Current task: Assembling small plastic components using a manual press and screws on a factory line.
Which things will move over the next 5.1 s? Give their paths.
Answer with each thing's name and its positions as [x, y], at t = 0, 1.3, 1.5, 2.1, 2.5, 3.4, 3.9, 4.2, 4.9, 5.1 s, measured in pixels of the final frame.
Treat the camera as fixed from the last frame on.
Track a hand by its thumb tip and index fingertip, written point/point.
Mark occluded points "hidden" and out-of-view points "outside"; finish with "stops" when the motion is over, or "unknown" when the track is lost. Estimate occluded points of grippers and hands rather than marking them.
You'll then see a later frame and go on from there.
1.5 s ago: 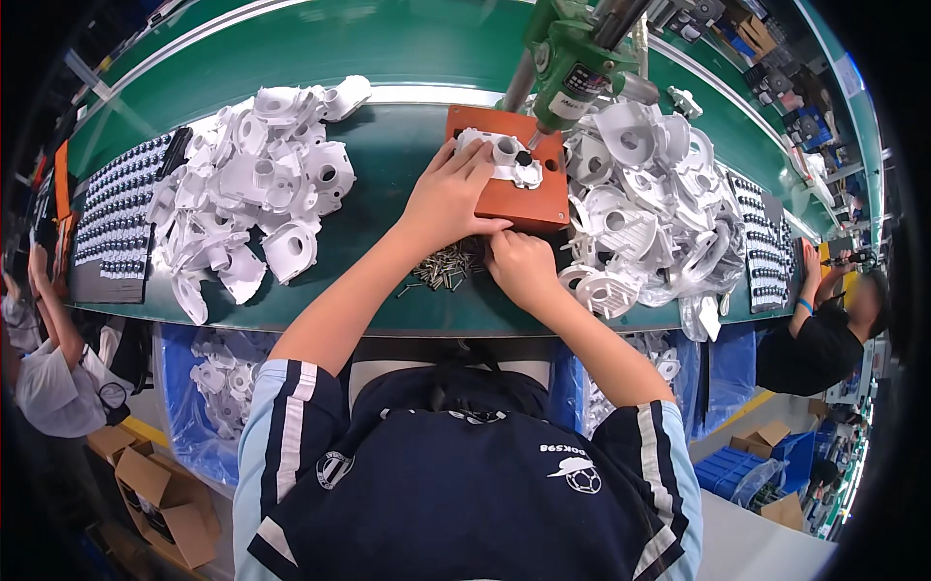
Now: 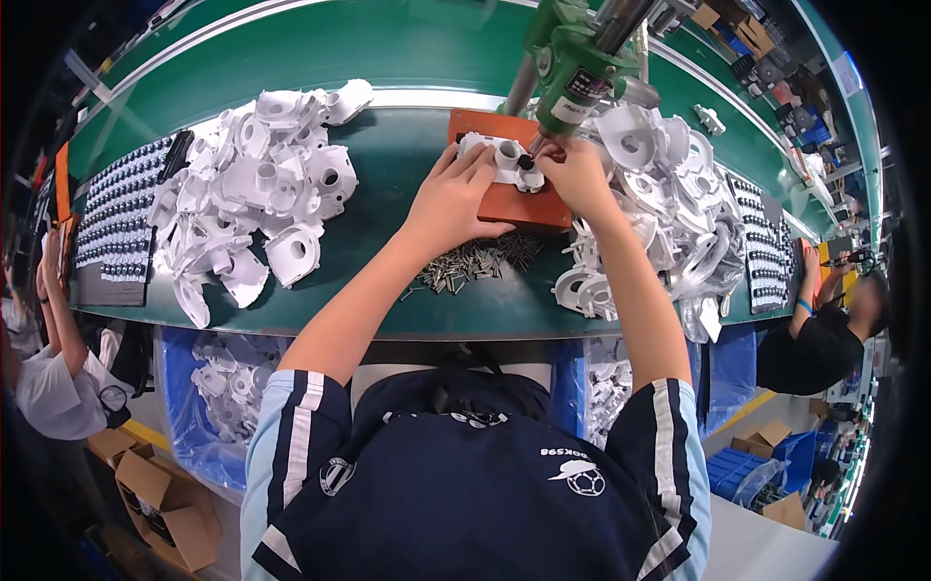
press lever with red knob: [642, 46] [642, 46] [642, 46] [642, 46] [642, 46] [641, 59] [658, 187] [753, 110] outside outside
white plastic housing assembly: [502, 161] [487, 149] [487, 144] [500, 154] [504, 153] [504, 152] [506, 148] [503, 162] [444, 153] [439, 152]
left hand: [503, 224]/[490, 168] [504, 231]/[495, 182] [503, 236]/[498, 182] [502, 231]/[490, 175] [500, 230]/[488, 172] [498, 232]/[488, 178] [498, 238]/[485, 173] [463, 151]/[438, 133] [412, 134]/[408, 126] [404, 134]/[385, 104]
right hand: [540, 155]/[536, 145] [541, 169]/[547, 153] [547, 171]/[549, 148] [532, 164]/[531, 141] [526, 163]/[529, 155] outside [641, 357]/[679, 350] [794, 196]/[766, 190] outside outside

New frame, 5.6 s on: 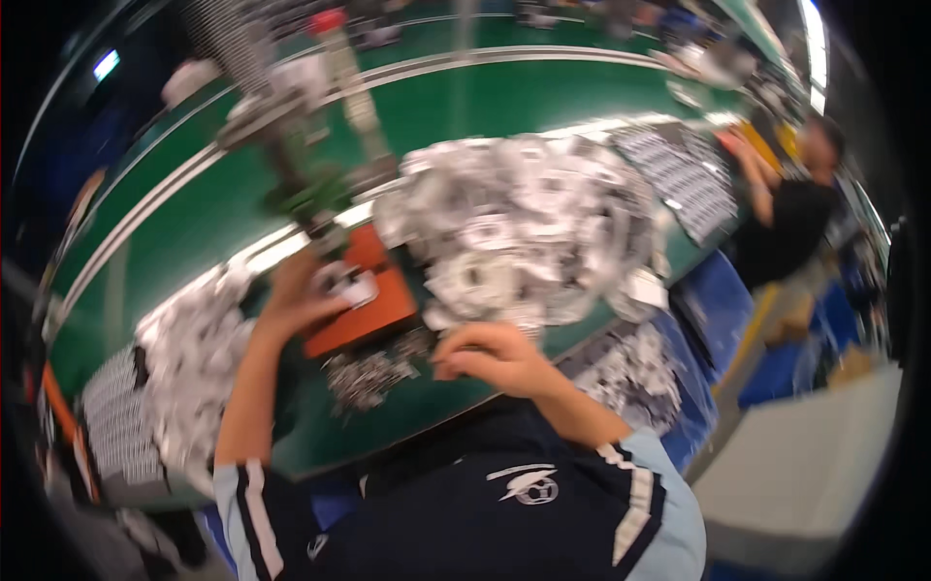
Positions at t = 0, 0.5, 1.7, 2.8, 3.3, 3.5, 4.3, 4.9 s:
white plastic housing assembly: [343, 285] [320, 294] [430, 113] stops
white plastic housing with tube: hidden hidden hidden [210, 347] [302, 382] [293, 391] [313, 369] [338, 282]
white plastic cover plate: hidden hidden [581, 240] [487, 229] [321, 385] [315, 406] [330, 383] hidden
left hand: [344, 303]/[329, 257] [346, 280]/[336, 254] [258, 305]/[246, 289] [205, 349]/[208, 347] [270, 335]/[296, 344] [298, 351]/[330, 330] [287, 383]/[308, 372] [336, 304]/[336, 292]
right hand: [451, 358]/[440, 357] [457, 368]/[442, 370] [565, 248]/[569, 224] [485, 266]/[496, 224] [359, 439]/[317, 376] [345, 451]/[303, 401] [352, 423]/[315, 387] [611, 264]/[611, 254]

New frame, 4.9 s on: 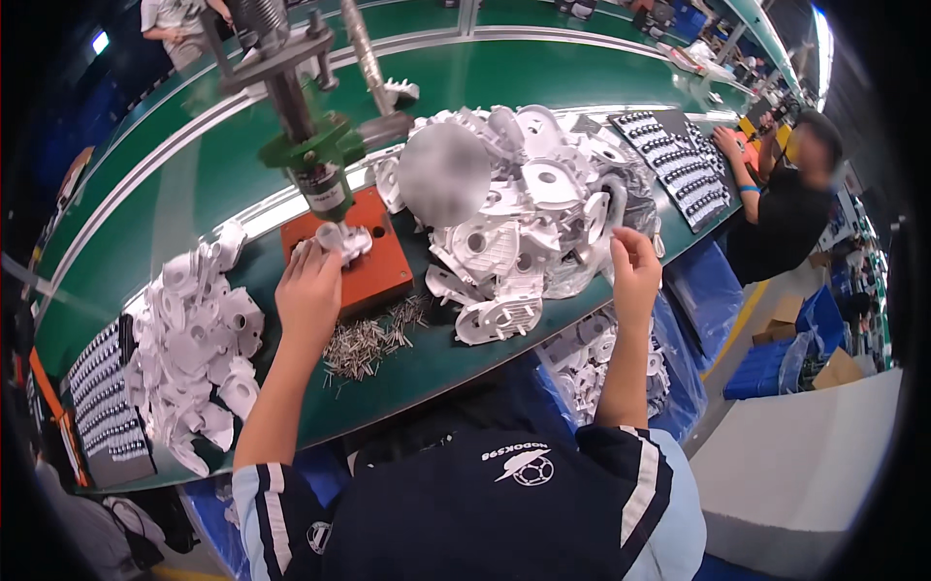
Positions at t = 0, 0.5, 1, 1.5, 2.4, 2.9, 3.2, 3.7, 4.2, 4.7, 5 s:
small black gear: hidden hidden hidden hidden hidden [566, 229] [482, 230] [357, 238] stops
small metal pin: hidden hidden hidden [403, 298] hidden hidden hidden hidden hidden [365, 227] [370, 221]
left hand: [332, 268]/[332, 255] [337, 268]/[334, 256] [363, 284]/[343, 265] [360, 284]/[341, 263] [360, 284]/[342, 266] [363, 280]/[343, 266] [361, 280]/[345, 263] [360, 280]/[348, 258] [389, 285]/[359, 235] [390, 289]/[359, 238] [383, 296]/[352, 244]
right hand: [613, 239]/[613, 228] [401, 347]/[398, 328] [403, 326]/[401, 316] [416, 297]/[409, 290] [575, 255]/[580, 252] [569, 239]/[566, 228] [385, 264]/[385, 258] [372, 242]/[375, 240] [410, 252]/[391, 253] [383, 227]/[376, 222] [368, 215]/[366, 209]

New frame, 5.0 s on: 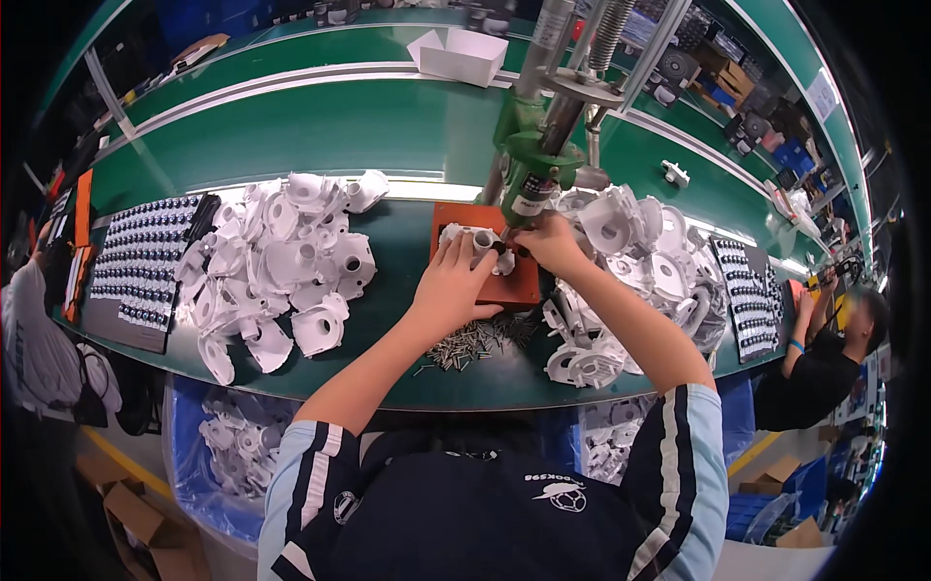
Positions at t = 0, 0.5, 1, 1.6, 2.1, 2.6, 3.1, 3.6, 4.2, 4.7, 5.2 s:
press lever with red knob: [594, 123] [594, 123] [594, 123] [594, 123] [608, 113] [620, 241] [593, 121] stops
white plastic housing with tube: [477, 245] [479, 248] [479, 248] [478, 248] [478, 249] [482, 250] [478, 250] [427, 179] [402, 147] stops
white plastic cover plate: hidden hidden hidden hidden hidden hidden hidden hidden [665, 238] [695, 265] [512, 297]
small black gear: [499, 248] [500, 249] [499, 249] [499, 249] [499, 249] [499, 249] [463, 202] [430, 162] hidden hidden hidden
left hand: [493, 306]/[492, 250] [492, 308]/[492, 252] [489, 309]/[491, 252] [487, 310]/[483, 265] [490, 314]/[481, 267] [486, 271]/[469, 233] [478, 252]/[485, 225] [439, 184]/[425, 157] [337, 240]/[335, 212] [297, 252]/[307, 234] [389, 224]/[391, 203]
right hand: [510, 232]/[507, 227] [504, 241]/[506, 238] [522, 265]/[511, 246] [649, 181]/[648, 177] outside [649, 369]/[623, 340] [631, 121]/[619, 107] [652, 217]/[658, 205] [649, 265]/[670, 241] [681, 268]/[711, 240] [517, 288]/[518, 262]

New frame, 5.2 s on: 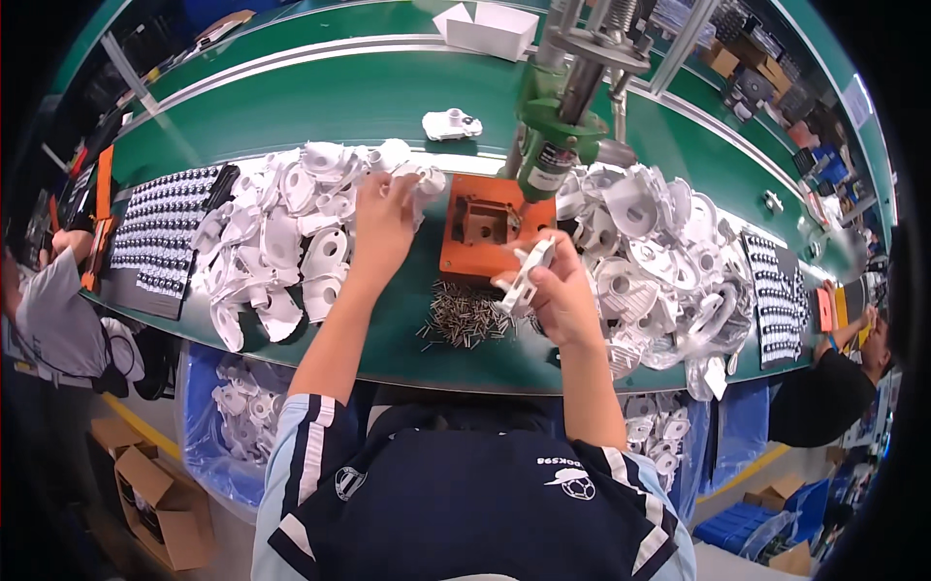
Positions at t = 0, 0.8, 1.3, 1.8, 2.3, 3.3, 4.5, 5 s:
white plastic housing with tube: [406, 186] [360, 175] [369, 186] [361, 182] [346, 205] [341, 203] [376, 265] [284, 261]
white plastic cover plate: [527, 276] [505, 304] [510, 293] [506, 289] [396, 221] [363, 288] [445, 304] [435, 250]
white plastic housing with tube: hidden hidden hidden [388, 199] [364, 229] hidden hidden [380, 238]
left hand: [404, 195]/[407, 173] [370, 174]/[353, 158] [372, 175]/[354, 165] [367, 173]/[354, 162] [359, 199]/[346, 188] [333, 198]/[322, 185] [377, 277]/[351, 236] [249, 253]/[267, 218]
right hand: [532, 267]/[536, 239] [535, 274]/[508, 296] [544, 282]/[484, 268] [536, 276]/[488, 268] [396, 203]/[402, 191] [359, 342]/[374, 225] [440, 357]/[419, 232] [410, 285]/[424, 200]

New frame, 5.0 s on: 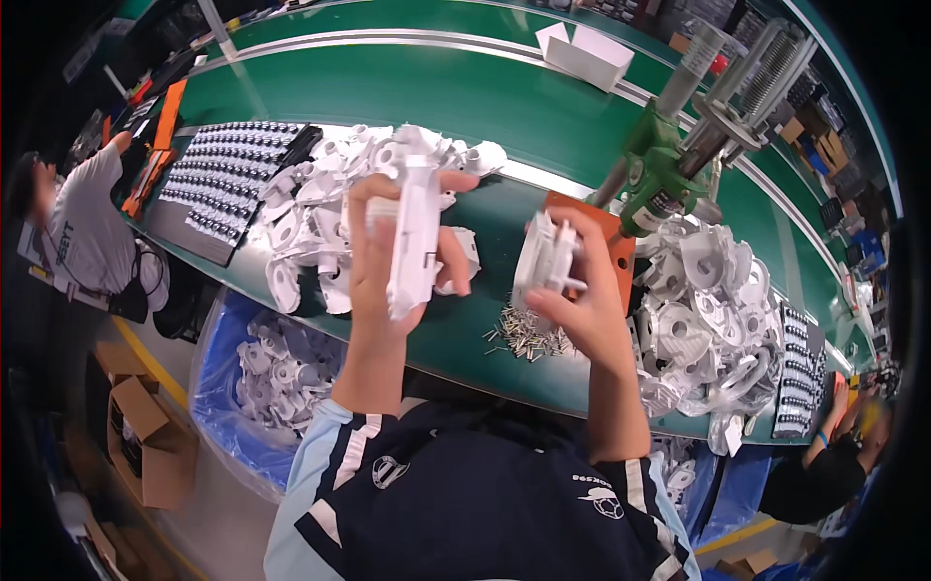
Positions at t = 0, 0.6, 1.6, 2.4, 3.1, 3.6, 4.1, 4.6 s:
white plastic housing with tube: [410, 235] [450, 227] [552, 281] [581, 257] [584, 242] stops
white plastic cover plate: [544, 261] [521, 234] [563, 290] [587, 269] hidden hidden hidden hidden
small black gear: hidden hidden hidden hidden hidden hidden [708, 342] [598, 249]
left hand: [376, 218]/[398, 187] [438, 220]/[436, 191] [541, 275]/[531, 242] [554, 288]/[556, 265] [559, 253]/[569, 241] [561, 258]/[564, 245] [565, 296]/[565, 253] [565, 303]/[570, 258]
right hand: [517, 289]/[538, 211] [523, 207]/[507, 181] [596, 261]/[567, 220] [621, 276]/[634, 236] [722, 388]/[725, 383] [699, 389]/[701, 388] [713, 345]/[710, 333] [603, 253]/[607, 249]

